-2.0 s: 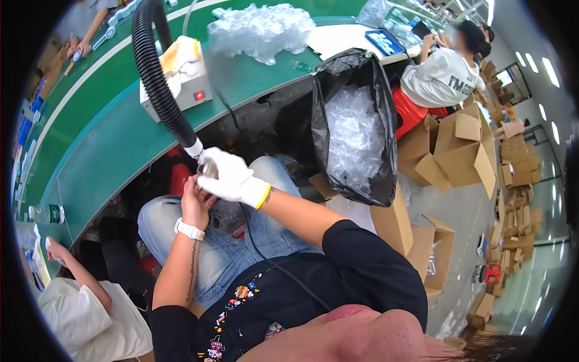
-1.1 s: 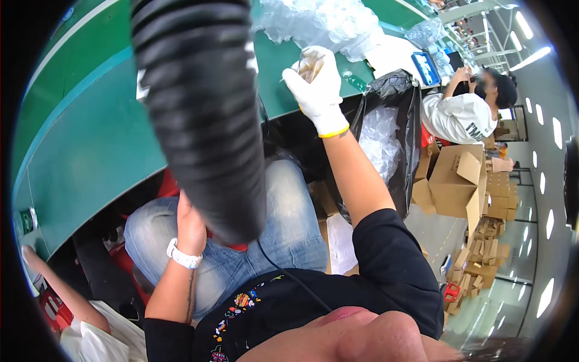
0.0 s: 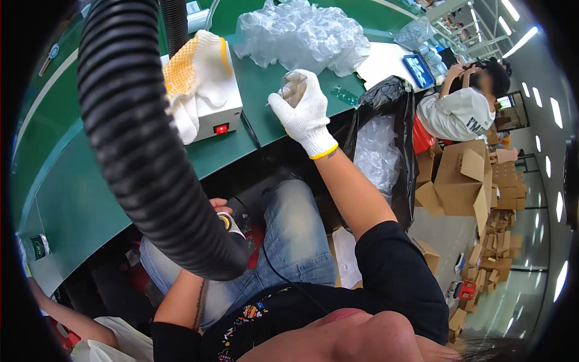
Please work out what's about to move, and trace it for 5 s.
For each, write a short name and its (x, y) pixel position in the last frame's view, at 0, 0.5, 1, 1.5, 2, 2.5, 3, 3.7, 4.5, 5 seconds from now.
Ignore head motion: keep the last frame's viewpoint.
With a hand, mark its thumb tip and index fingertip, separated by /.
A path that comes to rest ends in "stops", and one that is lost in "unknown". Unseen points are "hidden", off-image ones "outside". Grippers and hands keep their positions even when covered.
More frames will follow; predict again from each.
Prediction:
black corrugated hose with nozzle: (127, 127) (109, 104) (151, 81) stops
left hand: (221, 209)/(220, 202) (187, 214)/(184, 205) unknown
right hand: (272, 95)/(289, 76) (268, 94)/(287, 74) (265, 91)/(284, 72) (270, 89)/(288, 71) (285, 89)/(300, 73) (276, 90)/(295, 73) stops

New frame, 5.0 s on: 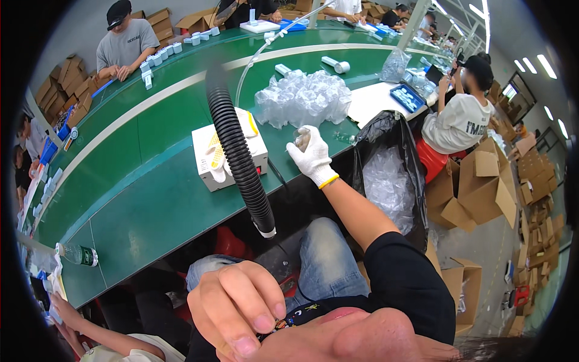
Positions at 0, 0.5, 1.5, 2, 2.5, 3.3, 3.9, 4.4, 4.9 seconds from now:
left hand: (242, 357)/(247, 357) outside/(247, 359) outside/(251, 360) (233, 351)/(232, 352) (240, 358)/(239, 355) (269, 351)/(262, 341) (288, 346)/(297, 337) (273, 354)/(300, 345) (278, 357)/(297, 337)

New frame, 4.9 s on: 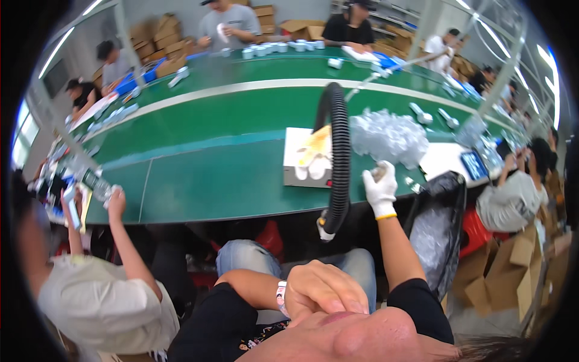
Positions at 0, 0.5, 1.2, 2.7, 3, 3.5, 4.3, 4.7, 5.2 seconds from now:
left hand: (303, 331)/(333, 314) (325, 325)/(334, 315) (320, 323)/(325, 311) (301, 318)/(331, 317) (301, 320)/(342, 315) (296, 320)/(338, 319) (288, 323)/(331, 321) (285, 326)/(331, 323) (266, 291)/(323, 278)

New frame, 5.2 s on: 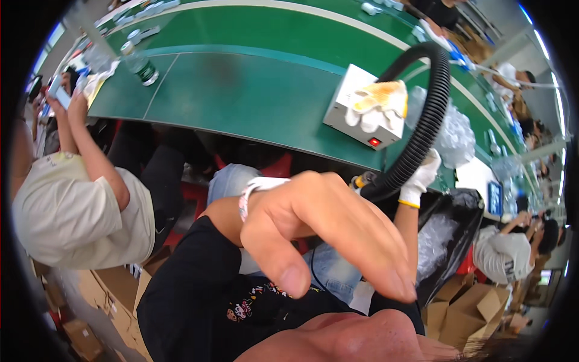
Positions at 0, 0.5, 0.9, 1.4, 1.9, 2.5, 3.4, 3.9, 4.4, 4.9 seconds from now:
clear plastic sleeve: hidden hidden hidden (420, 152) (415, 142) (409, 135) (410, 135) (412, 142) (424, 160) (405, 133)
left hand: (300, 290)/(384, 292) (219, 322)/(352, 341) (212, 345)/(195, 358) outside outside unknown
right hand: (413, 148)/(429, 147) (417, 153)/(434, 151) (412, 149)/(428, 149) (408, 146)/(425, 146) (407, 143)/(420, 140) (402, 140)/(413, 136) (401, 140)/(413, 136) (404, 145)/(416, 141) (415, 158)/(429, 157) (396, 134)/(411, 131)

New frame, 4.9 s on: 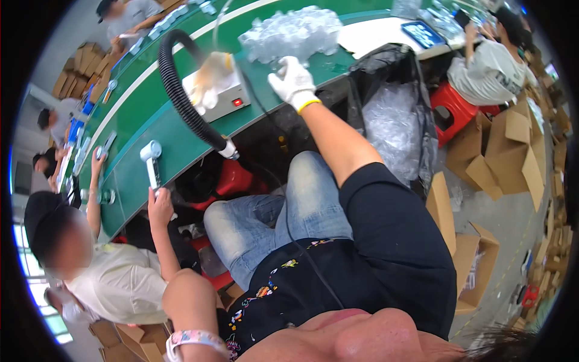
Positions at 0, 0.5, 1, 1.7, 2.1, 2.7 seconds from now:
clear plastic sleeve: (280, 69) (305, 68) (306, 68) (312, 148) (249, 181) (178, 146)
light blue handheld fan: (152, 160) (152, 160) (152, 160) (152, 160) (152, 145) (147, 146)
left hand: (154, 190)/(158, 186) (101, 271)/(98, 263) (120, 276)/(115, 255) (169, 138)/(156, 128) (167, 125)/(159, 126) (153, 143)/(151, 138)
right hand: (272, 76)/(283, 62) (290, 70)/(303, 58) (291, 71)/(304, 58) (307, 136)/(312, 114) (251, 194)/(246, 169) (179, 156)/(176, 130)

